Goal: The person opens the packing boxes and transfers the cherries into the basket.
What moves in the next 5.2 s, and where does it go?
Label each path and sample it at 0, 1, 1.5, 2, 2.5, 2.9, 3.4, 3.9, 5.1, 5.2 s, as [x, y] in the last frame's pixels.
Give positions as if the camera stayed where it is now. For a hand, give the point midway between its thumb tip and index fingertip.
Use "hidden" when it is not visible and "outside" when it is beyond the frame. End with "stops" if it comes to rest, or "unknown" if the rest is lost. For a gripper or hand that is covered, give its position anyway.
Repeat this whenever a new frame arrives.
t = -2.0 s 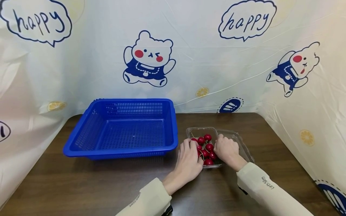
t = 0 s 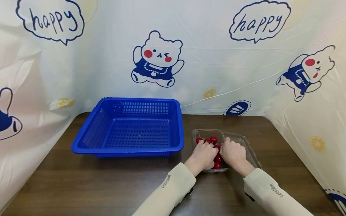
red cherry with stem: hidden hidden [217, 148] [213, 141] [204, 133] [194, 125] [173, 118] [152, 116] hidden hidden
left hand: [209, 157] [210, 154] [209, 150] [207, 142] [201, 133] [192, 125] [169, 118] [147, 117] [127, 126] [127, 126]

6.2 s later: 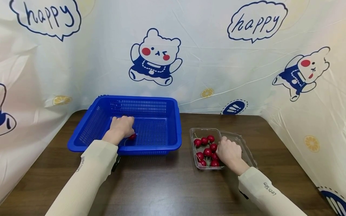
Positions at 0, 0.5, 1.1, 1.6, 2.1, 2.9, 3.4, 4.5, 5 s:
left hand: [127, 126] [131, 126] [134, 124] [148, 112] [179, 116] [201, 137] [205, 149] [204, 151] [204, 152]

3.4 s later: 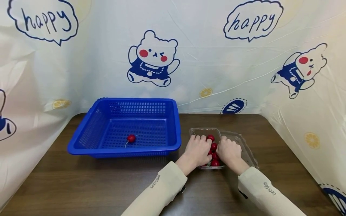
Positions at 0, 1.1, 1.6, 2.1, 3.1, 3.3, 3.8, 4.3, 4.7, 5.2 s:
red cherry with stem: [210, 152] [210, 153] [209, 153] [210, 151] [210, 145] [209, 143] [202, 135] [194, 126] [181, 120] [164, 117]
left hand: [205, 149] [204, 151] [204, 152] [206, 150] [205, 145] [204, 143] [198, 134] [190, 127] [177, 120] [161, 117]

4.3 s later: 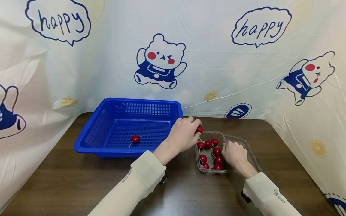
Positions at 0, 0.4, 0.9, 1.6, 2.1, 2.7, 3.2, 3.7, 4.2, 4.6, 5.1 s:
red cherry with stem: [200, 129] [187, 122] [170, 119] [152, 117] [147, 123] [144, 131] [143, 134] [143, 139] stops
left hand: [195, 129] [183, 122] [167, 119] [148, 117] [143, 123] [140, 132] [139, 133] [139, 132] [142, 129] [146, 122] [156, 119]

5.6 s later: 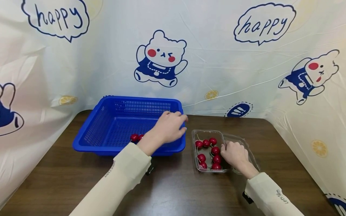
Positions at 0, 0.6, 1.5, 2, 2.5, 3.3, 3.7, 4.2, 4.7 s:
left hand: [182, 125] [203, 147] [204, 157] [204, 158] [203, 158] [203, 162] stops

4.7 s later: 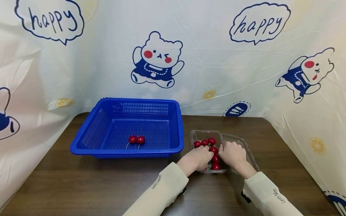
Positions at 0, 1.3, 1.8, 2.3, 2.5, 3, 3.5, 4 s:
red cherry with stem: hidden hidden hidden hidden hidden hidden [196, 131] [181, 120]
left hand: [203, 161] [207, 158] [209, 154] [209, 149] [208, 147] [202, 138] [193, 133] [178, 123]

